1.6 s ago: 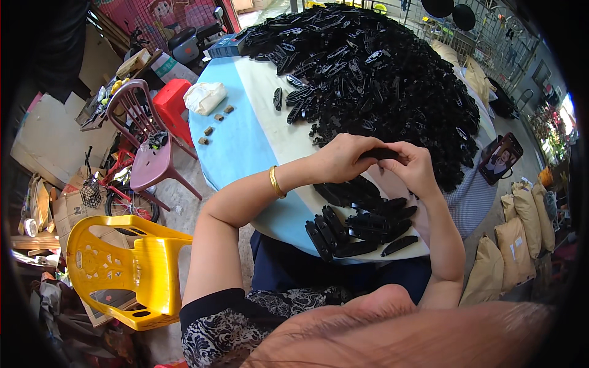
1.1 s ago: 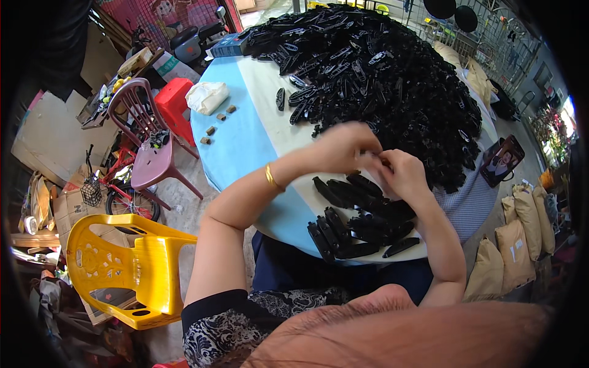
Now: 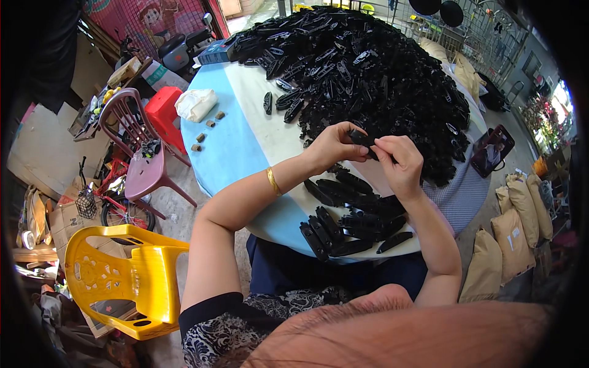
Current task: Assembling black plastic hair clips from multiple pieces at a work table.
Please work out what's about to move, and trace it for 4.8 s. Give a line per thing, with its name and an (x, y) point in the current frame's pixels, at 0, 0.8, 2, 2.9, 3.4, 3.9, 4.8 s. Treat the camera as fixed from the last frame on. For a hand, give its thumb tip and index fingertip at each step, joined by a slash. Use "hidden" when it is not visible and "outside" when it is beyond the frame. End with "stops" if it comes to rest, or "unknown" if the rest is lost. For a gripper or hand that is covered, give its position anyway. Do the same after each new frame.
black hair clip: (364, 142) (353, 158) hidden hidden hidden hidden hidden
black hair clip: hidden hidden (347, 155) (367, 143) (362, 139) (355, 156) (346, 180)
left hand: (364, 150)/(364, 137) (362, 144)/(360, 158) (349, 141)/(347, 134) (361, 148)/(365, 136) (363, 147)/(366, 135) (361, 141)/(364, 155) (318, 105)/(311, 100)
right hand: (375, 147)/(378, 141) (374, 161)/(369, 156) (355, 172)/(358, 163) (382, 143)/(383, 138) (379, 149)/(380, 147) (377, 159)/(372, 153) (356, 187)/(356, 173)

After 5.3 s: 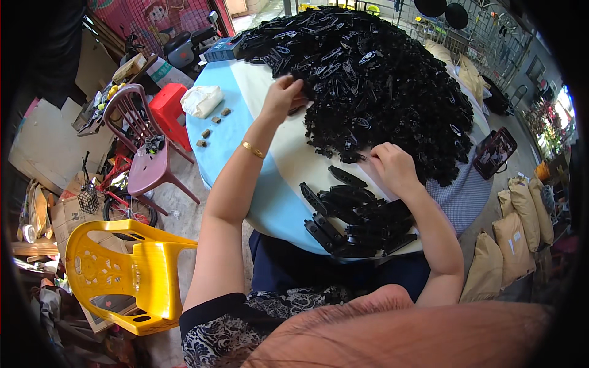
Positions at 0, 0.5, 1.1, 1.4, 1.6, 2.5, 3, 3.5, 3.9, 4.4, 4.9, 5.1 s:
black hair clip: (312, 116) (367, 142) (361, 135) (363, 140) (358, 148) hidden hidden hidden hidden hidden hidden hidden
black hair clip: hidden hidden hidden hidden hidden (357, 124) (364, 139) (361, 138) hidden hidden hidden hidden
black hair clip: hidden hidden hidden hidden hidden (292, 96) (292, 96) (292, 96) (292, 96) (315, 96) (363, 136) (362, 136)
left hand: (294, 81)/(297, 82) (363, 144)/(370, 130) (364, 142)/(366, 126) (367, 150)/(368, 133) (353, 122)/(353, 113) (356, 125)/(356, 119) (365, 145)/(367, 132) (366, 149)/(368, 134) (331, 135)/(325, 133) (326, 106)/(321, 96) (361, 146)/(366, 133) (362, 145)/(366, 132)
right hand: (369, 160)/(369, 151) (378, 144)/(380, 138) (373, 151)/(374, 139) (366, 154)/(367, 143) (362, 165)/(363, 155) (386, 136)/(388, 133) (377, 148)/(377, 144) (367, 154)/(365, 144) (357, 163)/(354, 157) (385, 140)/(386, 137) (377, 147)/(376, 144) (379, 145)/(377, 141)

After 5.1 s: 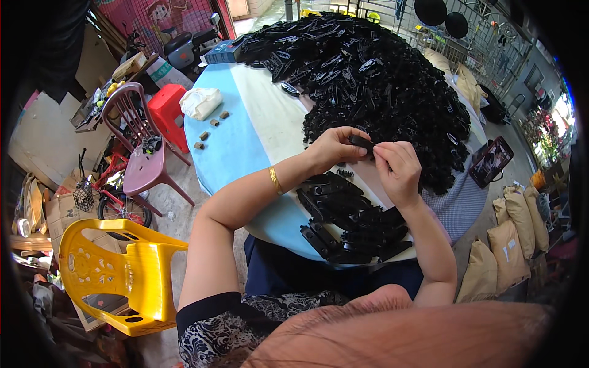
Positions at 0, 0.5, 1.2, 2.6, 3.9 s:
left hand: (361, 153)/(366, 140) (357, 129)/(368, 135) (360, 162)/(364, 154) (342, 123)/(338, 110) (349, 120)/(355, 104)
right hand: (378, 153)/(377, 149) (383, 152)/(382, 147) (374, 162)/(373, 150) (373, 153)/(375, 149) (361, 197)/(359, 187)

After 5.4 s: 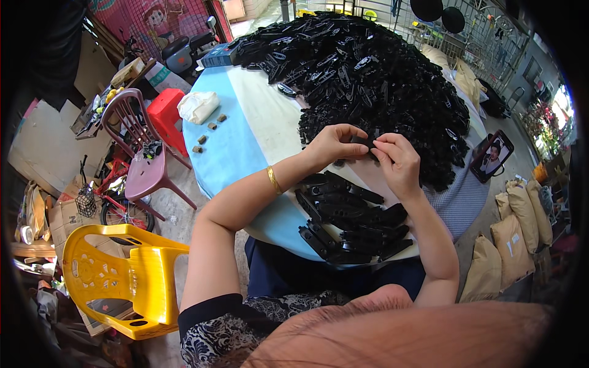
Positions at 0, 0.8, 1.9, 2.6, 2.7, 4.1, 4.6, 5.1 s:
black hair clip: (365, 144) (373, 158) hidden hidden hidden hidden hidden hidden
black hair clip: hidden hidden hidden hidden hidden (356, 128) (362, 150) (365, 141)
left hand: (363, 151)/(363, 140) (358, 150)/(369, 142) (347, 120)/(352, 123) (361, 141)/(362, 129) (361, 141)/(362, 128) (360, 138)/(353, 121) (361, 161)/(369, 143) (361, 147)/(366, 133)
right hand: (375, 149)/(376, 143) (378, 174)/(374, 165) (373, 148)/(378, 143) (368, 155)/(371, 147) (368, 152)/(371, 141) (373, 148)/(380, 143) (374, 148)/(380, 144) (377, 148)/(380, 145)

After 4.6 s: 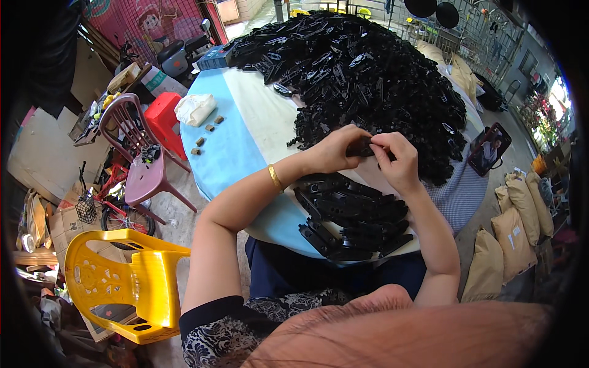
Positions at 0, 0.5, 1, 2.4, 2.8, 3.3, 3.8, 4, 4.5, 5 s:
bunch of assembled black hair clips: (352, 216) (352, 216) (352, 216) (350, 232) (368, 263) hidden hidden hidden hidden hidden
left hand: (359, 158)/(366, 140) (358, 144)/(363, 130) (354, 128)/(366, 134) (340, 216)/(336, 183) (361, 286)/(374, 248) (352, 236)/(357, 226) (289, 66)/(281, 73) (296, 55)/(287, 58) (323, 63)/(330, 71) (350, 84)/(350, 70)
right hand: (371, 145)/(377, 140) (375, 145)/(377, 141) (378, 147)/(374, 144) (361, 238)/(355, 209) (372, 297)/(373, 275) (386, 264)/(393, 257) (364, 94)/(381, 85) (358, 79)/(377, 66) (342, 83)/(369, 79) (356, 103)/(377, 85)

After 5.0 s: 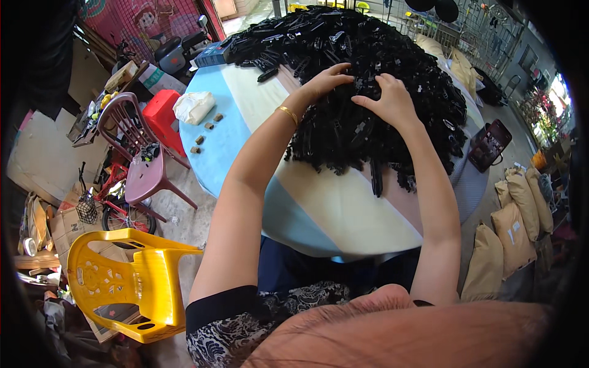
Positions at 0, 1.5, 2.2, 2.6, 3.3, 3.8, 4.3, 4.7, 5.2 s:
heap of black clip parts: (359, 87) (375, 101) stops
black hair clip: hidden (387, 213) (395, 206) (391, 200) (384, 215) (393, 218) (397, 221) stops
black hair clip: hidden (321, 190) (321, 190) (321, 190) (321, 190) (321, 190) (334, 197) (373, 190) (387, 198)
left hand: (350, 80)/(349, 66) (389, 217)/(390, 197) (385, 208)/(389, 197) (386, 200)/(388, 193) (386, 198)/(386, 213) (377, 225)/(389, 209) (324, 202)/(335, 190) (377, 183)/(377, 176) (385, 199)/(389, 185)
right hand: (356, 100)/(377, 81) (407, 191)/(403, 184) (401, 205)/(406, 201) (397, 210)/(397, 205) (401, 219)/(396, 212) (390, 223)/(396, 206) (398, 220)/(405, 204) (424, 186)/(424, 183) (411, 194)/(414, 185)

